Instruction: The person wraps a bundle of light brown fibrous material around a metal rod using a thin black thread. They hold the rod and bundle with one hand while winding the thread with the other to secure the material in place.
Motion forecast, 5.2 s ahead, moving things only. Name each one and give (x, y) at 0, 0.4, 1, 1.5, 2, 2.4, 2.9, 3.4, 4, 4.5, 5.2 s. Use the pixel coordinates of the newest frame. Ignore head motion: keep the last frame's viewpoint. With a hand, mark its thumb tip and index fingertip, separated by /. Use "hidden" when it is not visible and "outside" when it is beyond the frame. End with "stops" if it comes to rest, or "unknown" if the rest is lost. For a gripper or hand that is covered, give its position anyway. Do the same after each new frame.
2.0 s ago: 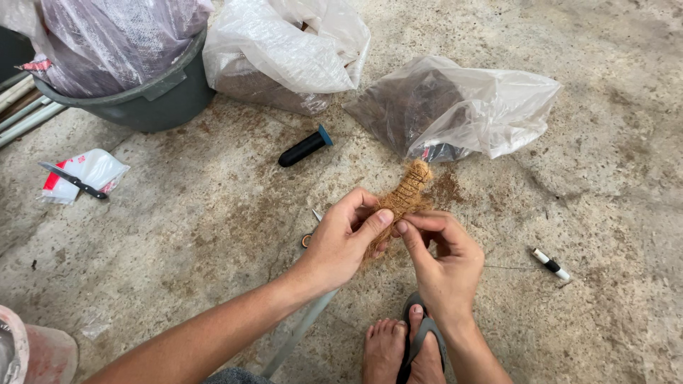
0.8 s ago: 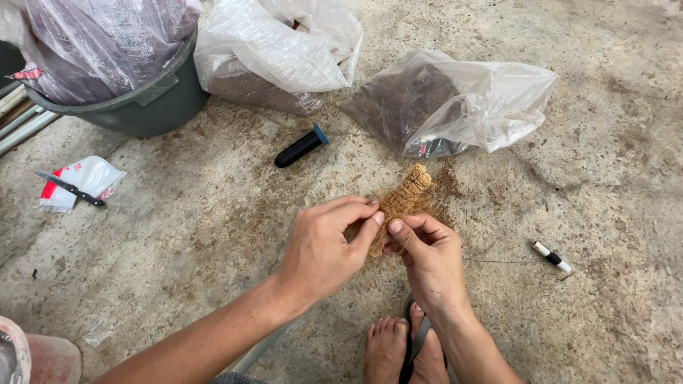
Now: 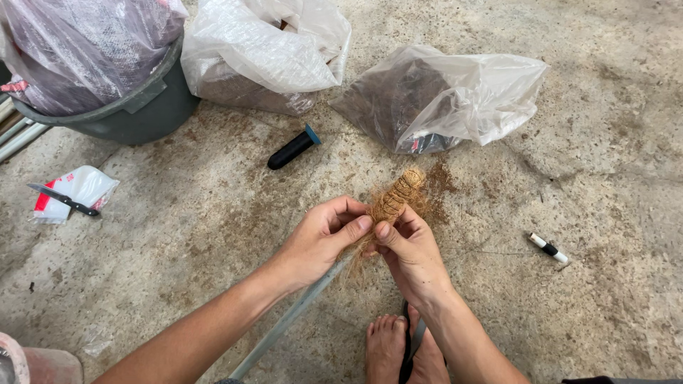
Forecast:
metal rod wrapped with brown coconut fiber: (385, 210) (381, 212) (366, 198) (359, 195) (360, 201) (378, 204) (365, 193) (362, 197) (366, 197) (364, 196) (360, 184)
left hand: (370, 222)/(377, 223) (367, 216)/(379, 216) (352, 202)/(362, 201) (344, 201)/(353, 199) (349, 207)/(359, 204) (366, 212)/(371, 208) (352, 205)/(357, 197) (351, 204)/(361, 197) (352, 206)/(360, 199) (348, 203)/(358, 196) (348, 196)/(355, 185)
right hand: (384, 226)/(380, 217) (410, 232)/(423, 225) (405, 212)/(401, 209) (399, 207)/(408, 205) (410, 202)/(406, 193) (391, 201)/(371, 182) (401, 193)/(395, 186) (374, 209)/(372, 202) (385, 205)/(380, 202) (383, 210)/(381, 201) (433, 204)/(429, 198)

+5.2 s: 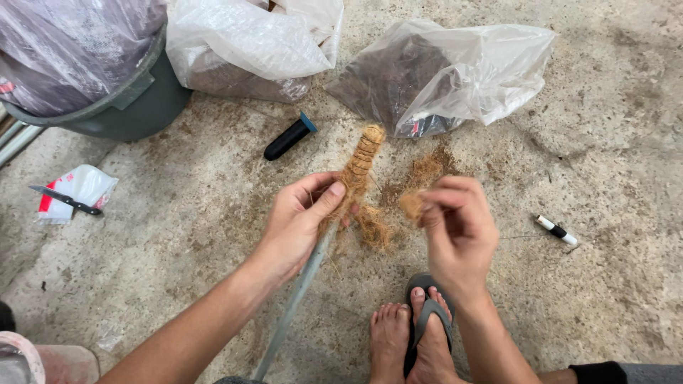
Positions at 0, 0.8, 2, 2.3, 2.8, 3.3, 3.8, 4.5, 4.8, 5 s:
metal rod wrapped with brown coconut fiber: (353, 178) (387, 189) (363, 182) (371, 183) (370, 184) (374, 181) (384, 192) (399, 196) (386, 189) (384, 210)
left hand: (341, 193)/(348, 180) (369, 205)/(376, 193) (350, 197)/(358, 184) (358, 199)/(364, 188) (358, 202)/(364, 193) (365, 211)/(366, 198) (361, 207)/(367, 197) (374, 215)/(383, 208) (360, 208)/(373, 197) (360, 225)/(373, 216)
right hand: (432, 198)/(427, 192) (401, 221)/(407, 204) (429, 225)/(438, 226) (381, 225)/(386, 229) (368, 219)/(378, 206) (371, 213)/(382, 193) (453, 181)/(452, 161) (399, 223)/(396, 190) (413, 209)/(409, 200) (424, 194)/(421, 195)

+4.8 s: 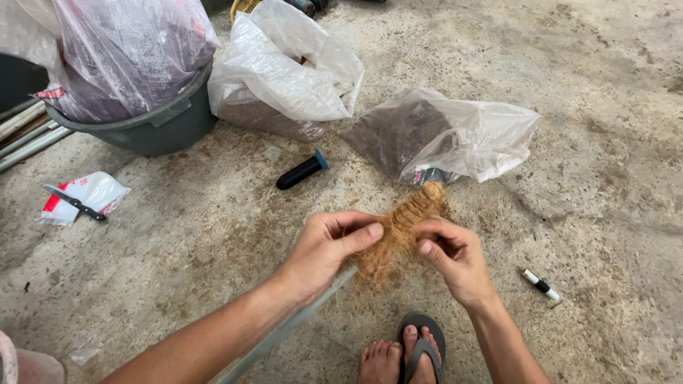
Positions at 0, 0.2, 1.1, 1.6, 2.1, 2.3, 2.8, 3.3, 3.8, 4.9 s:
metal rod wrapped with brown coconut fiber: (399, 223) (396, 241) (403, 293) (398, 275) (398, 256) (400, 257) (399, 260) (402, 253) (404, 243) (410, 275)
left hand: (376, 236)/(387, 230) (376, 251)/(385, 246) (390, 292)/(402, 281) (382, 275)/(394, 269) (381, 259)/(392, 247) (385, 260)/(394, 247) (384, 266)/(388, 258) (381, 252)/(382, 234) (391, 277)/(389, 237) (396, 284)/(406, 265)
right hand: (417, 247)/(414, 238) (426, 236)/(424, 236) (399, 265)/(389, 260) (407, 275)/(398, 269) (401, 283)/(413, 271) (401, 275)/(402, 261) (406, 271)/(407, 278) (407, 262)/(419, 273) (398, 262)/(406, 269) (421, 259)/(417, 256)

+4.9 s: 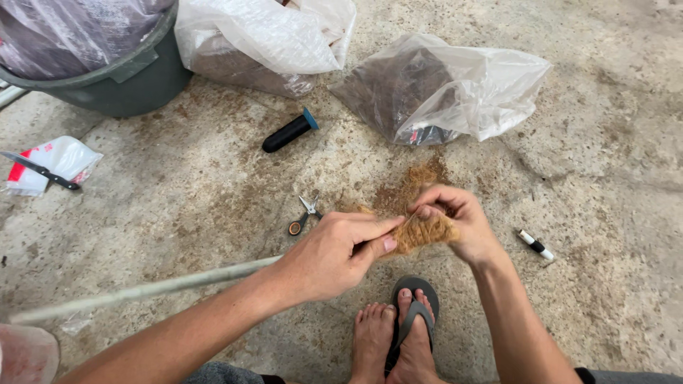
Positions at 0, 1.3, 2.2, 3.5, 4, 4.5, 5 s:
metal rod wrapped with brown coconut fiber: (408, 235) (394, 219) (438, 288) (399, 223) (391, 253) (436, 268) (405, 209)
left hand: (392, 245)/(404, 224) (379, 225)/(386, 216) (412, 296)/(427, 270) (386, 237)/(379, 230) (400, 266)/(391, 257) (423, 285)/(413, 275) (388, 221)/(384, 219)
right hand: (419, 216)/(415, 212) (429, 294)/(409, 264) (462, 213)/(437, 226) (416, 281)/(404, 256) (454, 269)/(422, 241) (433, 231)/(429, 235) (406, 236)/(431, 243)

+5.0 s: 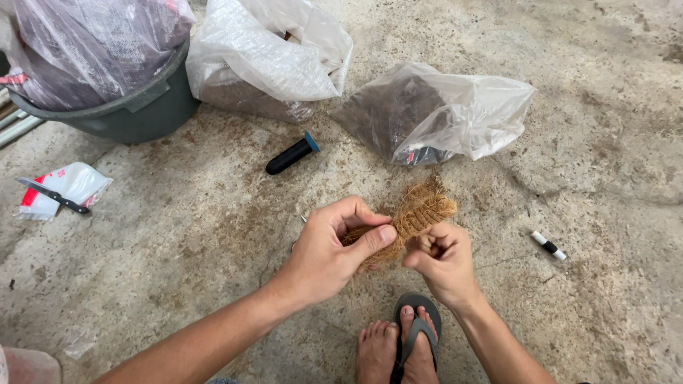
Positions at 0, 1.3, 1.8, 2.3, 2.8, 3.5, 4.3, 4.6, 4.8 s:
metal rod wrapped with brown coconut fiber: (406, 224) (394, 226) (371, 267) (425, 269) (407, 227) (403, 205) (391, 205) (382, 207) (383, 209)
left hand: (390, 235)/(386, 233) (378, 237)/(383, 225) (399, 271)/(402, 260) (411, 280)/(416, 265) (388, 233)/(378, 238) (380, 227)/(384, 216) (381, 230)/(370, 192) (374, 222)/(369, 199) (374, 225)/(373, 202)
right hand: (406, 251)/(430, 258) (430, 278)/(409, 252) (435, 267)/(415, 254) (419, 239)/(411, 243) (410, 248)/(422, 250) (403, 223)/(418, 228) (390, 217)/(398, 220) (401, 224)/(396, 219) (409, 242)/(409, 236)

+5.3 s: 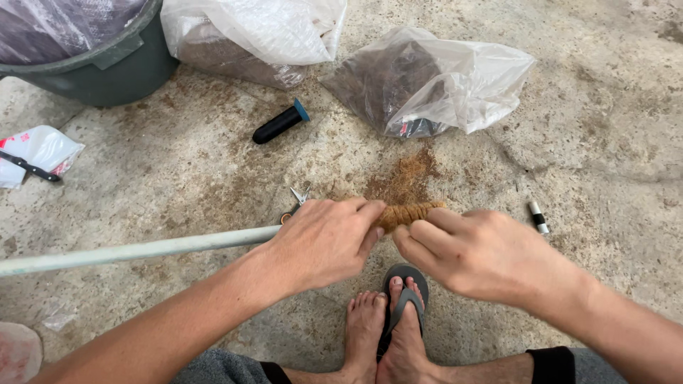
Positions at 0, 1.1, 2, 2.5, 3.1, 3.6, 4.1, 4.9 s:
metal rod wrapped with brown coconut fiber: (393, 217) (391, 199) (389, 183) (386, 183) (381, 183) (390, 197) (408, 233) (398, 216)
white spool of black thread: (538, 218) (587, 196) stops
left hand: (377, 230)/(372, 214) (378, 211)/(381, 226) (371, 205)/(376, 171) (369, 212)/(363, 177) (354, 213)/(360, 171) (353, 216)/(370, 185) (375, 242)/(395, 213) (382, 240)/(382, 209)
right hand: (428, 243)/(405, 229) (394, 216)/(395, 210) (384, 202)/(393, 206) (379, 198)/(386, 206) (394, 204)/(390, 202) (438, 264)/(414, 235) (445, 217)/(421, 220) (415, 231)/(405, 230)

